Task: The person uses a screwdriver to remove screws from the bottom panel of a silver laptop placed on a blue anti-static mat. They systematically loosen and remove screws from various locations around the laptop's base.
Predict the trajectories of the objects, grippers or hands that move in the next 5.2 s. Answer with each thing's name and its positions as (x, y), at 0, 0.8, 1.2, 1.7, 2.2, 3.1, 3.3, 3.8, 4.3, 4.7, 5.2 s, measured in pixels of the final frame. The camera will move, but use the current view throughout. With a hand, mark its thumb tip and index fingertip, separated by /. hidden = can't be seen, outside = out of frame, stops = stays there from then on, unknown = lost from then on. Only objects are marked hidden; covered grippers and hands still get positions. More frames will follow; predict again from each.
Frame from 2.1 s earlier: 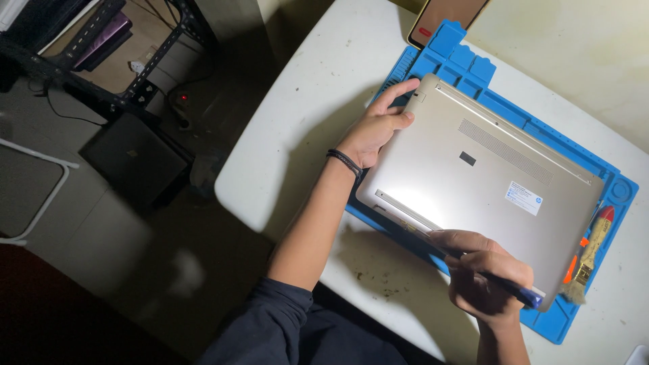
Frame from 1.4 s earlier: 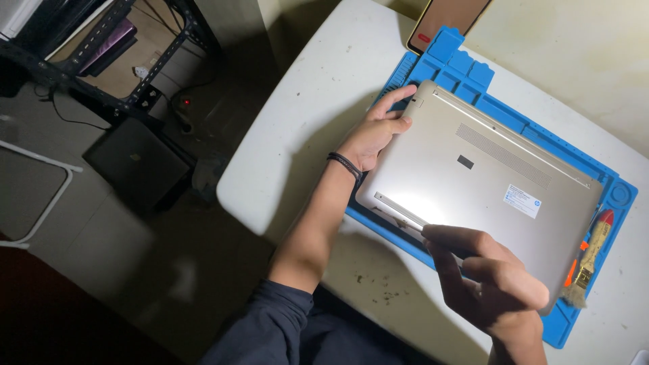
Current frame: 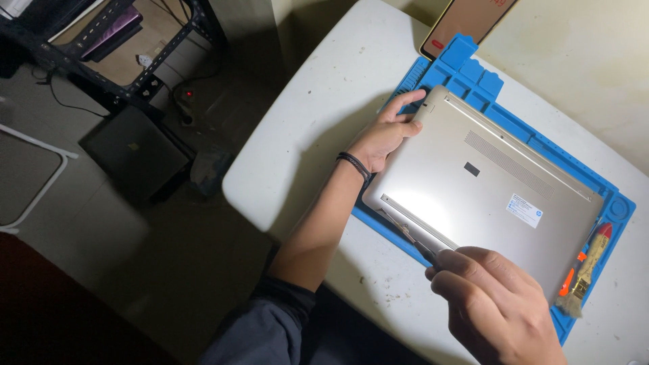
black screwdriver with blue cap: (438, 264) (444, 262) (451, 254) (536, 207) (519, 198) (550, 205) (547, 206) (531, 206) stops
tiny black screw: hidden hidden hidden (445, 186) (445, 175) (485, 170) hidden hidden hidden hidden hidden
left hand: (418, 125)/(425, 93) (419, 124)/(425, 94) (418, 125)/(426, 96) (416, 123)/(426, 94) (427, 131)/(425, 93) (501, 181)/(509, 169) (501, 180)/(507, 180) (513, 201)/(548, 203) (516, 195)/(547, 203) (513, 182)/(549, 185) (502, 210)/(534, 218)
right hand: (448, 281)/(442, 284) (425, 284)/(446, 277) (457, 259)/(467, 283) (593, 203)/(604, 216) (571, 199)/(579, 211) (610, 212)/(612, 226) (608, 213)/(611, 227) (590, 213)/(595, 221) (595, 216)/(598, 224) (590, 214)/(594, 224) (594, 217)/(597, 225)

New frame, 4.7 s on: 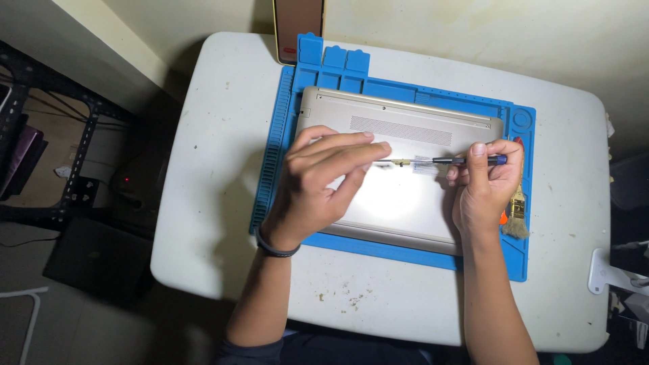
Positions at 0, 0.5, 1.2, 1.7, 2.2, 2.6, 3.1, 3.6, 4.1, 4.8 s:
black screwdriver with blue cap: (434, 160) (435, 160) (444, 155) (439, 156) (439, 156) (434, 160) (431, 162) (442, 159) (469, 157) (476, 169)
left hand: (366, 161)/(390, 153) (397, 178)/(421, 175) (389, 182)/(393, 167) (395, 172)/(393, 178) (385, 167)/(400, 170) (407, 164)/(414, 164) (401, 161)/(408, 161) (399, 157)/(400, 152) (382, 183)/(376, 147) (406, 247)/(426, 181)
right hand: (479, 143)/(490, 149) (483, 145)/(492, 149) (490, 139)/(501, 147) (484, 139)/(495, 147) (485, 140)/(496, 147) (478, 142)/(490, 149) (476, 144)/(487, 152) (490, 141)/(500, 149) (519, 136)/(528, 145) (522, 145)/(534, 154)

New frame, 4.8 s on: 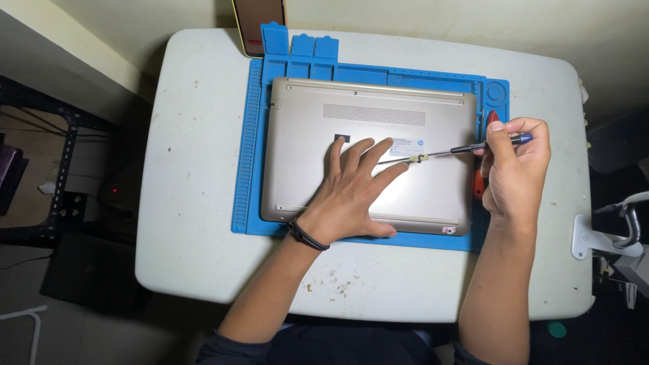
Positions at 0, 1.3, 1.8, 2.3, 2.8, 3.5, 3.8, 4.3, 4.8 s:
black screwdriver with blue cap: (453, 151) (469, 167) (519, 183) (490, 165) (451, 147) (473, 139) (470, 138) (550, 181) (608, 255)
left hand: (390, 235)/(404, 167) (376, 221)/(397, 196) (426, 219)/(415, 195) (349, 156)/(338, 139) (296, 142)/(274, 140) (291, 138)/(272, 127) (300, 130)/(271, 93) (295, 127)/(279, 91) (291, 124)/(278, 90)
right hand: (495, 122)/(508, 130) (506, 134)/(514, 129) (576, 172)/(609, 164) (560, 150)/(564, 144) (507, 144)/(515, 136) (523, 139)/(524, 133) (530, 138)/(533, 130) outside outside

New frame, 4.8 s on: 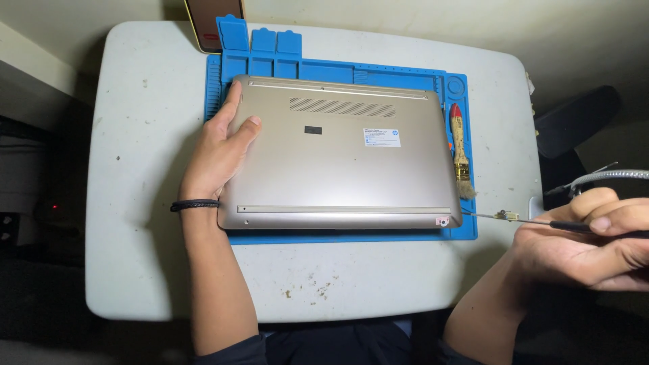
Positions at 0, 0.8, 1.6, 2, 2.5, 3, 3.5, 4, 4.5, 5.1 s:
black screwdriver with blue cap: (556, 225) (527, 231) (529, 229) (522, 225) (521, 233) (518, 226) (517, 222) (515, 216) (520, 210) (515, 183)
tiny black screw: (443, 222) (443, 222) (447, 220) (448, 222) (447, 223) (444, 223) (444, 223) (445, 223) (449, 218) (400, 189)
right hand: outside/(610, 243) (585, 235)/(615, 228) (534, 226)/(573, 238) (540, 229)/(565, 224) (545, 241)/(550, 254) (539, 234)/(558, 234) (528, 230)/(545, 221) (529, 218)/(551, 212) (531, 206)/(569, 209) (543, 165)/(604, 178)

